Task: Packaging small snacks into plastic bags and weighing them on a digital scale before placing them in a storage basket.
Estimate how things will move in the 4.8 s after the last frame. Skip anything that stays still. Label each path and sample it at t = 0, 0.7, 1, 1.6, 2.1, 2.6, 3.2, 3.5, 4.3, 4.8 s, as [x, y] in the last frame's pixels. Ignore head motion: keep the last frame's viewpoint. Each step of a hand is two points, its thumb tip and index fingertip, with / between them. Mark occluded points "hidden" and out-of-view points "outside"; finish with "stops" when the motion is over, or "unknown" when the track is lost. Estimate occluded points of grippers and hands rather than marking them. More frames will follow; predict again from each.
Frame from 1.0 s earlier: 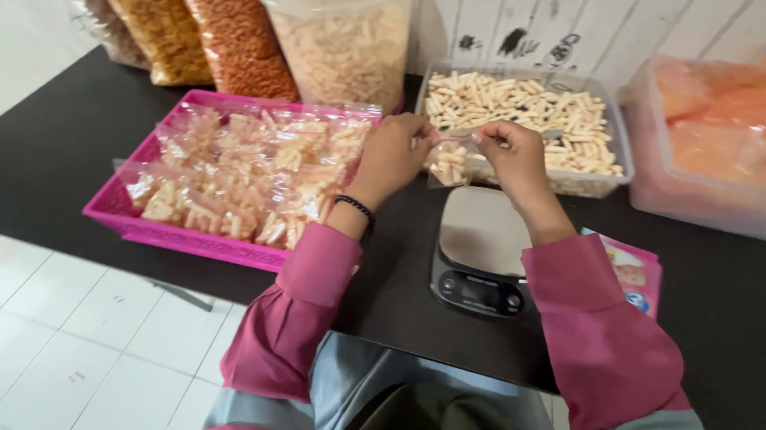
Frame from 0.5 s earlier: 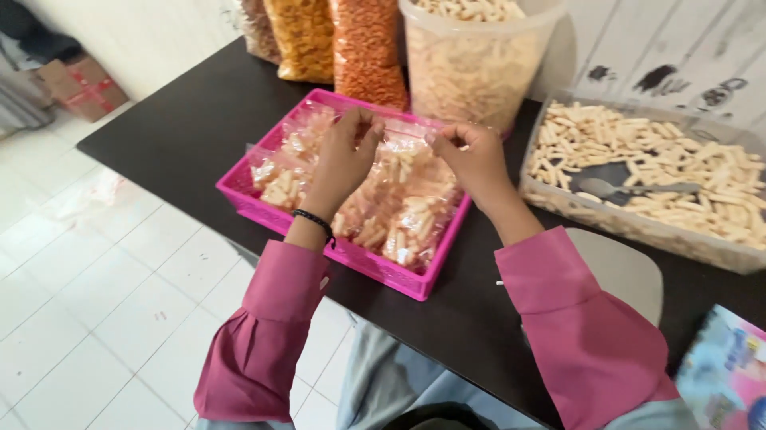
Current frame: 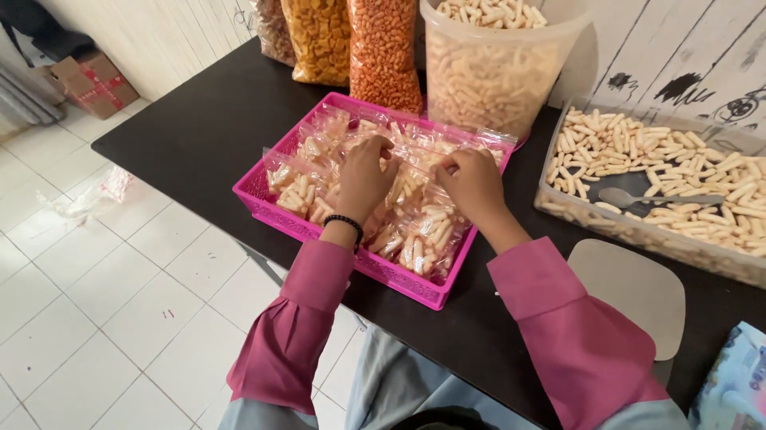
empty small clear zip bag: hidden hidden hidden outside outside outside [691, 165] [678, 160] [675, 165] [670, 156]
left hand: [397, 162]/[391, 150] [636, 185]/[635, 164] outside outside outside outside [689, 190]/[714, 129] [679, 190]/[675, 167] [655, 176]/[660, 171] [666, 177]/[658, 175]
right hand: [434, 170]/[441, 168] [731, 197]/[732, 195] outside outside outside outside [695, 168]/[691, 169] [685, 168]/[682, 170] [673, 166]/[680, 167] [680, 169]/[677, 165]

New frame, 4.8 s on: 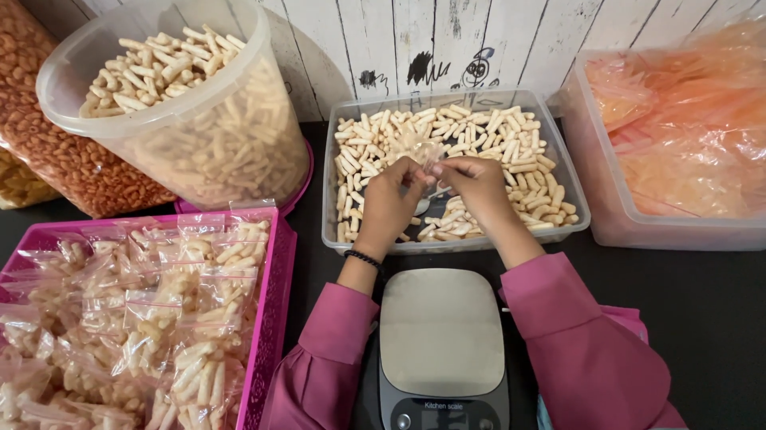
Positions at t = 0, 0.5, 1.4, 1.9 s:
empty small clear zip bag: [424, 161] [437, 177] [406, 164] [407, 164]
metal spoon: [429, 201] [436, 198] [447, 193] [446, 193]
left hand: [430, 183]/[423, 184] [451, 211]/[439, 137] [433, 173]/[396, 134] [436, 177]/[398, 135]
right hand: [439, 169]/[436, 165] [450, 169]/[445, 161] [484, 188]/[479, 172] [476, 201]/[477, 187]

